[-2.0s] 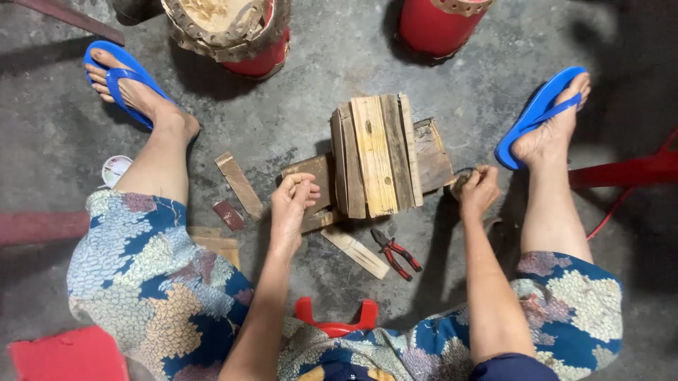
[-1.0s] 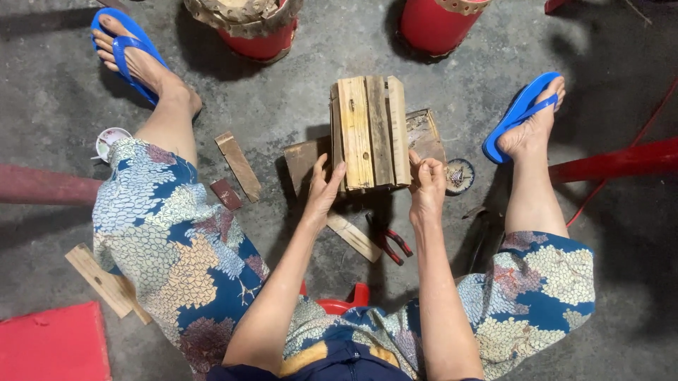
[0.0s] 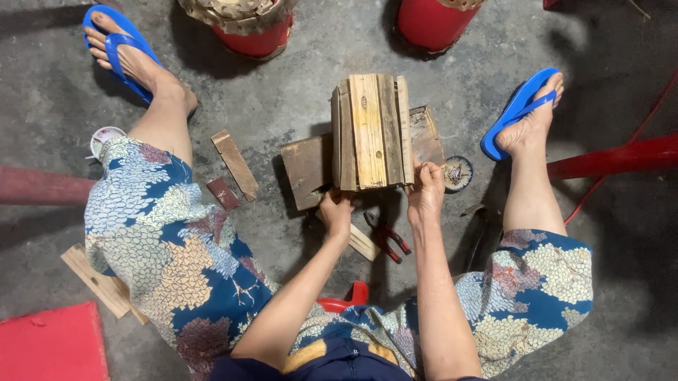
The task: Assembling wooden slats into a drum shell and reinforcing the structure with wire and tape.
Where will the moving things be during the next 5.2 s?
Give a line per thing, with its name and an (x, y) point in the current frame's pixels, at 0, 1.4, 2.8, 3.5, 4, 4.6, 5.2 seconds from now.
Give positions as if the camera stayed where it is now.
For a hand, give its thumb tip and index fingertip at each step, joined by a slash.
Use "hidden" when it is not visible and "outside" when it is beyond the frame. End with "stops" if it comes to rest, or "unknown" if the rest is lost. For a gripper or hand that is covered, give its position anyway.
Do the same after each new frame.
left hand: (346, 196)/(343, 193) (347, 192)/(349, 193) (336, 181)/(336, 182) (340, 187)/(342, 190) (359, 201)/(355, 202) (366, 197)/(364, 198) (366, 200)/(362, 201)
right hand: (428, 164)/(426, 164) (433, 175)/(430, 174) (374, 201)/(377, 196) (381, 190)/(376, 191) (376, 195)/(376, 199) stops

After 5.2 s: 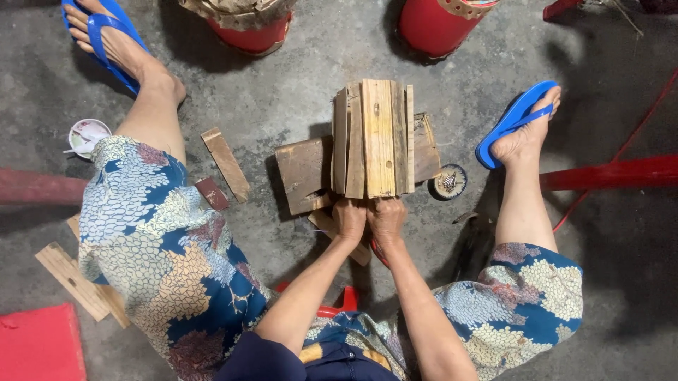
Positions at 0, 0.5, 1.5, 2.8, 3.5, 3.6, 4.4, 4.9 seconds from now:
red-handled pliers: (376, 248) (376, 240) (377, 227) (372, 216) (375, 214) (376, 213) (375, 211) (368, 212)
left hand: (363, 205)/(359, 205) (361, 202)/(357, 204) (357, 197)/(354, 204) (356, 200)/(353, 206) (350, 199)/(347, 203) (357, 208)/(354, 215) (343, 193)/(331, 170) (345, 195)/(337, 171)
right hand: (374, 203)/(374, 209) (373, 205)/(372, 196) (381, 246)/(397, 227) (369, 227)/(382, 212) stops

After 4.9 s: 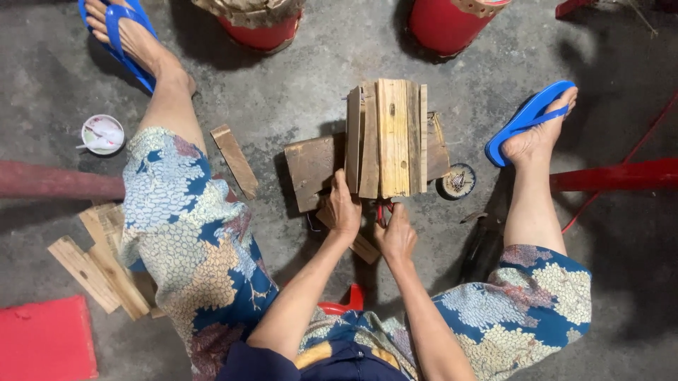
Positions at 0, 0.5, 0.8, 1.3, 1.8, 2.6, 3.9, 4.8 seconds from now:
red-handled pliers: (385, 211) (392, 209) (390, 209) (382, 212) (390, 209) (383, 211) (388, 234) (388, 253)
right hand: (380, 222)/(393, 212) (383, 217)/(398, 204) (385, 218)/(397, 207) (375, 224)/(390, 214) (381, 214)/(396, 205) (381, 224)/(393, 212) (381, 256)/(401, 242) (388, 201)/(397, 193)

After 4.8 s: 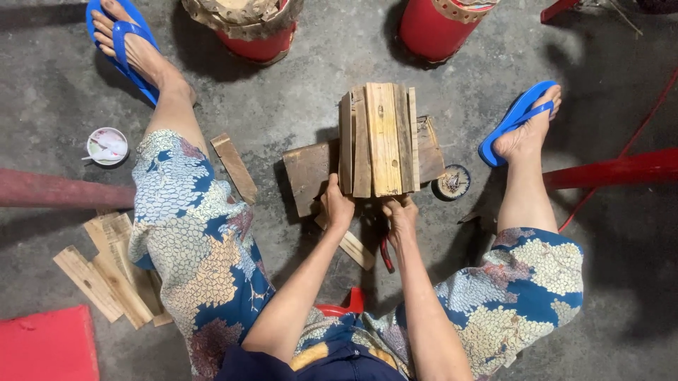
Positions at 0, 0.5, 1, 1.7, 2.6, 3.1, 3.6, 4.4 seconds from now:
left hand: (348, 194)/(335, 173) (350, 185)/(333, 172) (345, 194)/(347, 187) (349, 193)/(339, 184) (358, 203)/(340, 188) (360, 202)/(332, 182) (353, 199)/(341, 186) (346, 199)/(344, 194)
right hand: (384, 201)/(393, 193) (390, 186)/(397, 186) (389, 188)/(395, 188) (390, 192)/(395, 189) stops

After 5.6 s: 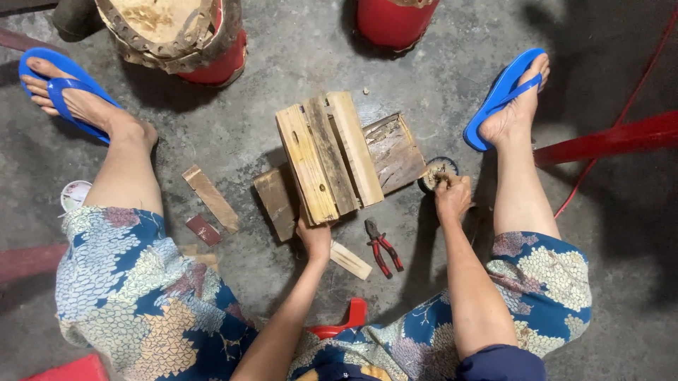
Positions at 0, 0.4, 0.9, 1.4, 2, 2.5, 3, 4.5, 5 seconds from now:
right hand: (445, 183)/(438, 177) (435, 174)/(434, 177) (447, 165)/(449, 167) (438, 175)/(444, 172) (442, 185)/(443, 185) (446, 185)/(444, 178) (441, 187)/(435, 179) (438, 195)/(431, 181) (440, 197)/(432, 186)

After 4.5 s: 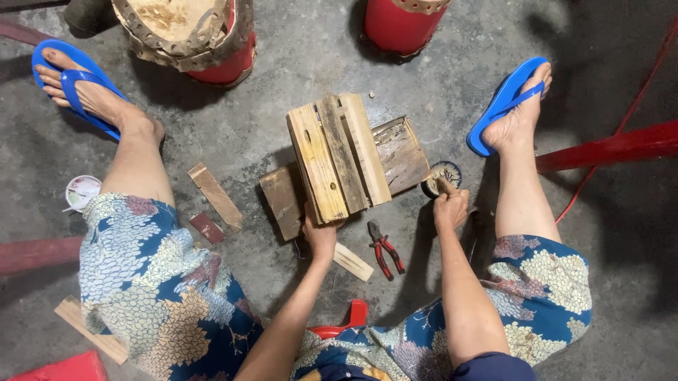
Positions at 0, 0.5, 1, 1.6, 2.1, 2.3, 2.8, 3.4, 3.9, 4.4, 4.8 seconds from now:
small metal nail: hidden hidden hidden hidden (449, 180) (450, 178) (412, 207) (360, 215) hidden hidden hidden
right hand: (446, 195)/(439, 180) (448, 197)/(439, 186) (450, 194)/(444, 185) (438, 192)/(438, 192) (451, 180)/(457, 177) (453, 178)/(457, 176) (422, 200)/(425, 204) (361, 217)/(360, 214) (357, 212)/(356, 209) (362, 213)/(358, 218) (360, 212)/(358, 218)

